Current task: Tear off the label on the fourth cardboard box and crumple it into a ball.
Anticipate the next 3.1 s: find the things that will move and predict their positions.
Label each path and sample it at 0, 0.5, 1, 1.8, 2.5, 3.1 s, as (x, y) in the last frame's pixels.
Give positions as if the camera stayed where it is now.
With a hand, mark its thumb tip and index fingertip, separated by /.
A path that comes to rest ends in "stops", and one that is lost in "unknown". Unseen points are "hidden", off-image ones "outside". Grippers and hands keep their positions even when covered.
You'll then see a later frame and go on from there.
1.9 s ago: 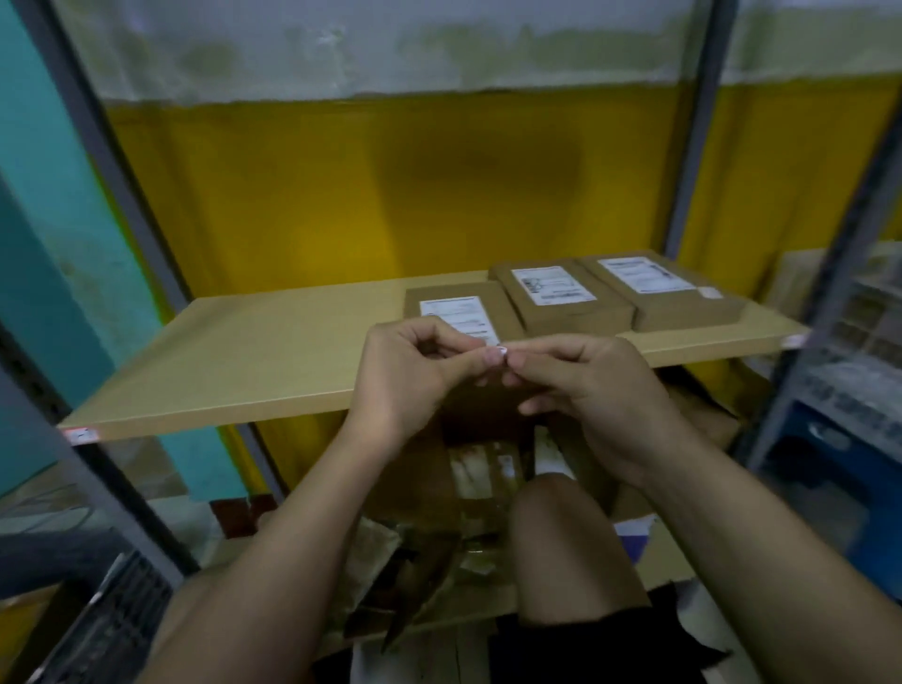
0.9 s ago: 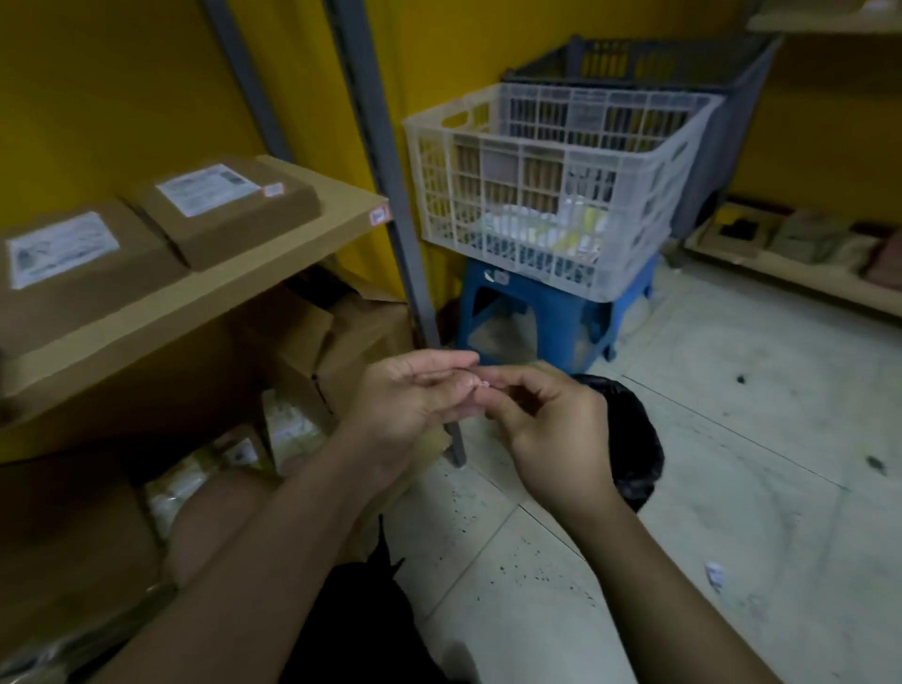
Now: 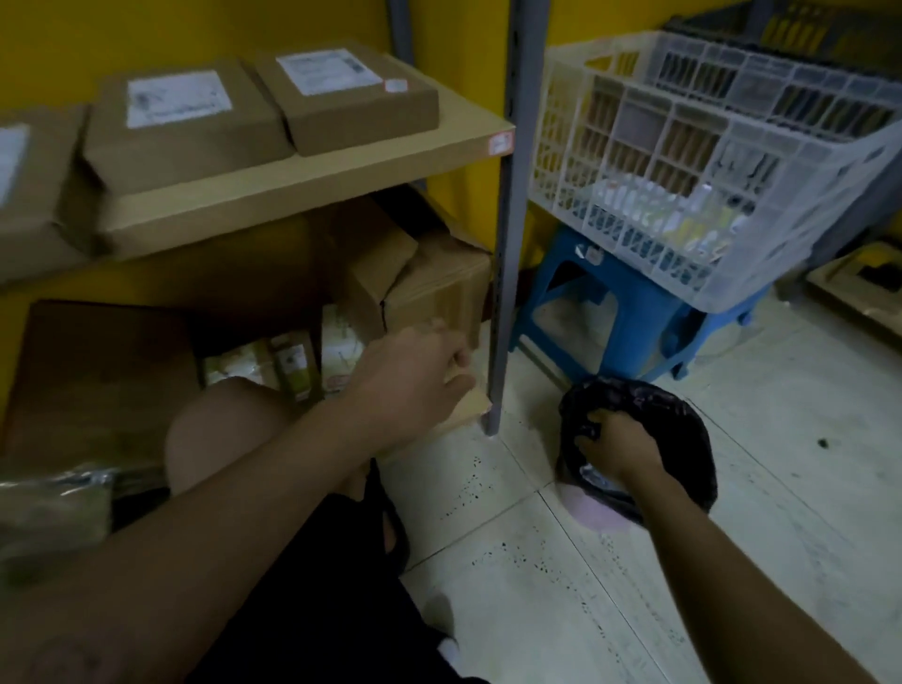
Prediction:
left hand: (478, 369)/(466, 368) (34, 378)/(31, 352) outside outside outside outside
right hand: (581, 436)/(590, 418) (90, 410)/(82, 327) outside outside outside outside

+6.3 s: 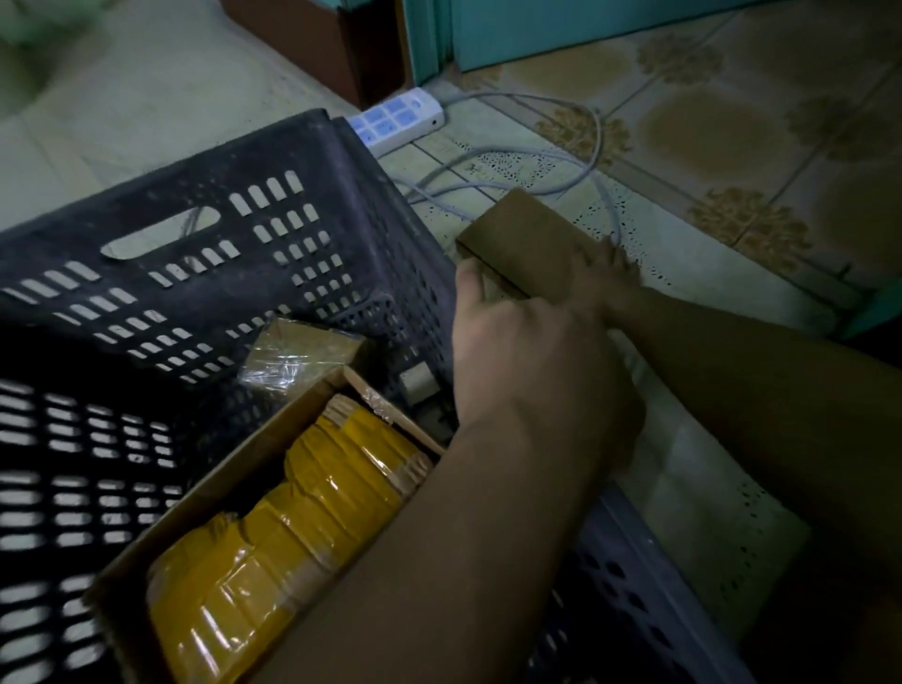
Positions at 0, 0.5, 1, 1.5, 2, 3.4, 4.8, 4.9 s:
dark grey plastic crate: (296, 423) (286, 457) (273, 498) outside outside hidden hidden hidden
plain flat cardboard box: (538, 254) (614, 302) (803, 422) hidden hidden hidden hidden hidden

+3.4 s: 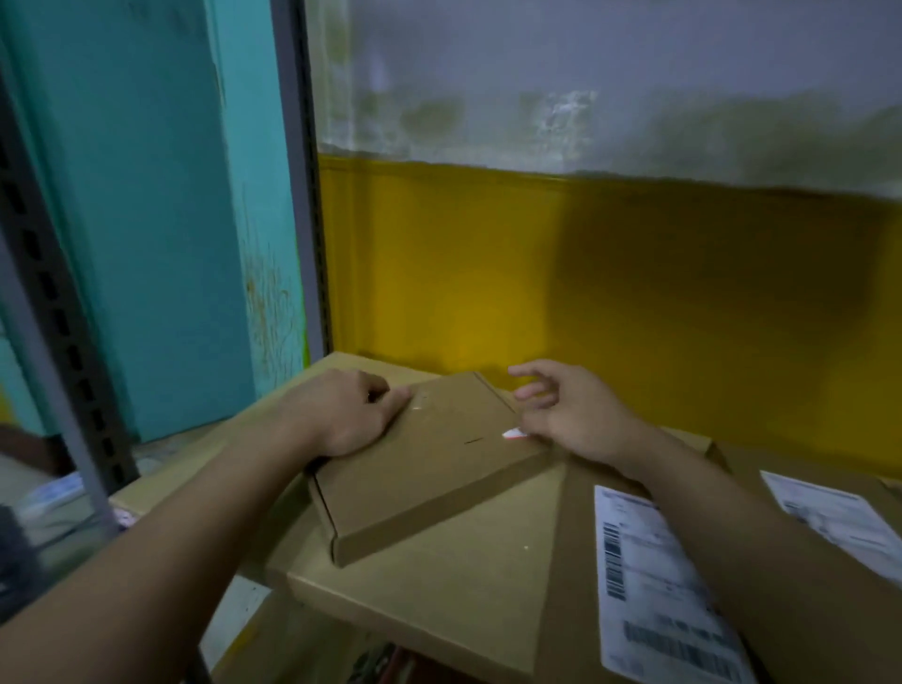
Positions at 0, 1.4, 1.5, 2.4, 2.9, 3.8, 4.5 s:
small white and red sticker: (516, 433) hidden hidden hidden (506, 441) (499, 441) hidden
left hand: (414, 383)/(398, 395) (453, 384)/(447, 394) (453, 386)/(446, 395) (452, 376)/(441, 398) (455, 388)/(446, 397) stops
right hand: (517, 422)/(500, 373) (493, 446)/(479, 431) (493, 445)/(479, 433) (490, 443)/(485, 435) (500, 434)/(492, 431) (493, 439)/(497, 435) (491, 440)/(493, 437)

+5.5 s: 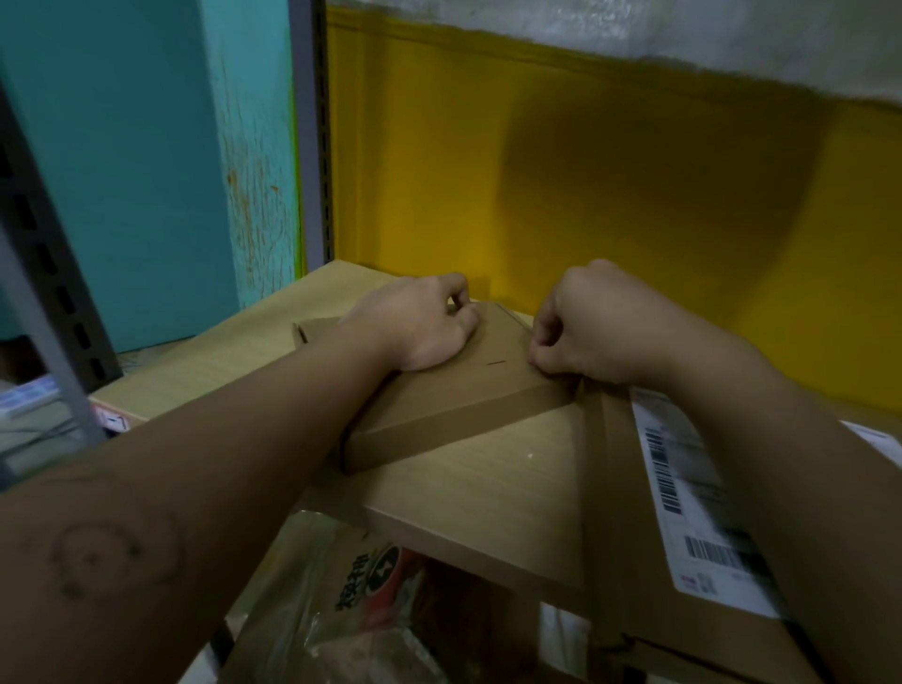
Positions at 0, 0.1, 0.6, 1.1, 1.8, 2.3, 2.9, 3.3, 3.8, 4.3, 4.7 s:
right hand: (527, 352)/(535, 360) (523, 341)/(533, 349) (529, 347)/(536, 355) (518, 353)/(533, 362) (543, 325)/(549, 350) (536, 350)/(539, 362) (535, 338)/(542, 349) (521, 347)/(530, 345) (539, 339)/(541, 359) (541, 347)/(551, 362) (549, 343)/(553, 357)

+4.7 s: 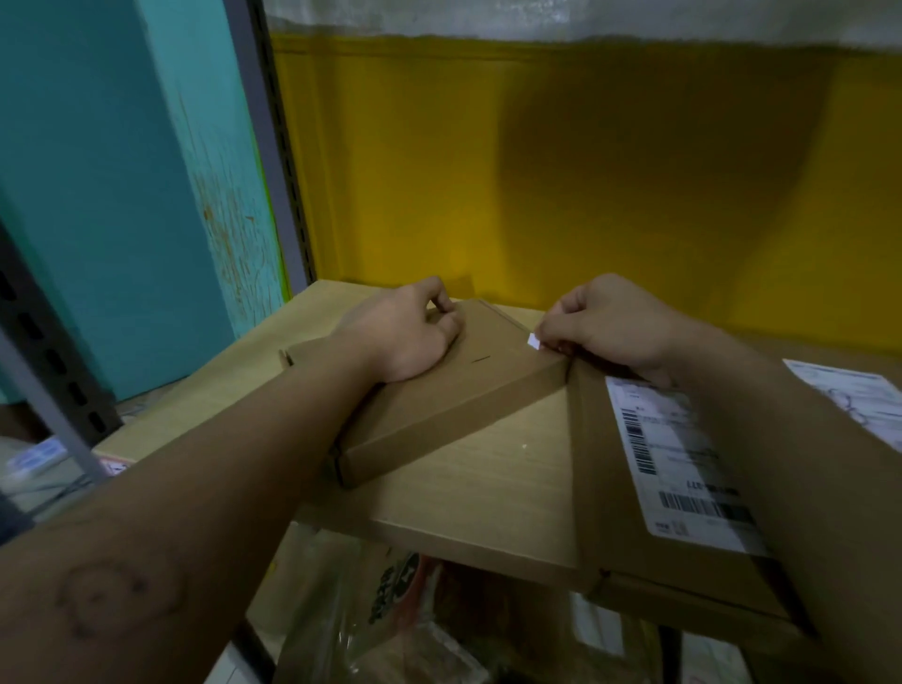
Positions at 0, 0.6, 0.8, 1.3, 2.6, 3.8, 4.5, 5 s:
plain flat cardboard box: (427, 386) (427, 383) (427, 384) (433, 377) (408, 378) stops
small white and red sticker: (534, 341) (541, 330) (543, 329) (578, 295) (567, 310) (818, 456) outside outside
cardboard box with white shipping label: (684, 472) (684, 472) (684, 472) (684, 472) (682, 468) (620, 402) stops
left hand: (464, 308)/(453, 308) (458, 296)/(452, 313) (446, 288)/(452, 311) (450, 281)/(443, 332) (787, 669)/(737, 533) (823, 461)/(802, 474) unknown
right hand: (531, 333)/(537, 346) (545, 317)/(556, 340) (548, 311)/(558, 338) (576, 291)/(571, 313) (575, 310)/(568, 321) outside unknown

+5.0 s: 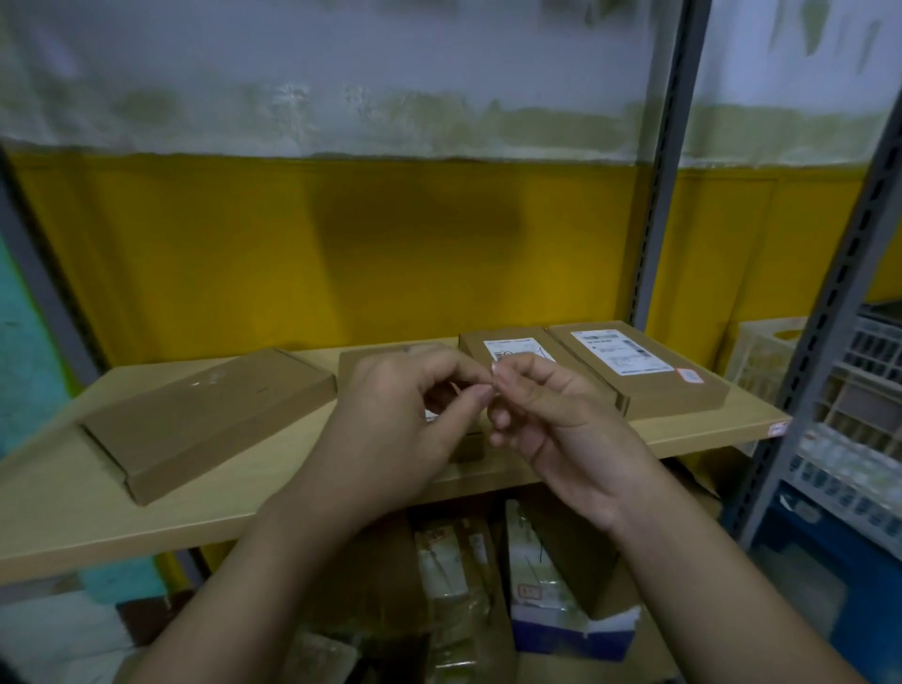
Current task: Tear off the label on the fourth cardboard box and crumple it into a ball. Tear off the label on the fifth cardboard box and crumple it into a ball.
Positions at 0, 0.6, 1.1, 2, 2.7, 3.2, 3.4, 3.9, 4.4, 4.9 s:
small white and red sticker: (495, 371) (516, 389) (499, 395) (505, 453) (562, 442) (734, 511) (823, 549) outside hidden hidden
left hand: (495, 388)/(504, 388) (503, 387)/(509, 391) (497, 403)/(494, 398) (506, 457)/(520, 464) (558, 448)/(578, 454) (734, 526)/(766, 542) (817, 561)/(836, 572) outside outside outside
right hand: (493, 384)/(487, 379) (553, 398)/(480, 390) (523, 416)/(495, 403) (502, 448)/(502, 443) (571, 441)/(556, 426) (750, 505)/(744, 491) (840, 553)/(826, 530) outside outside outside

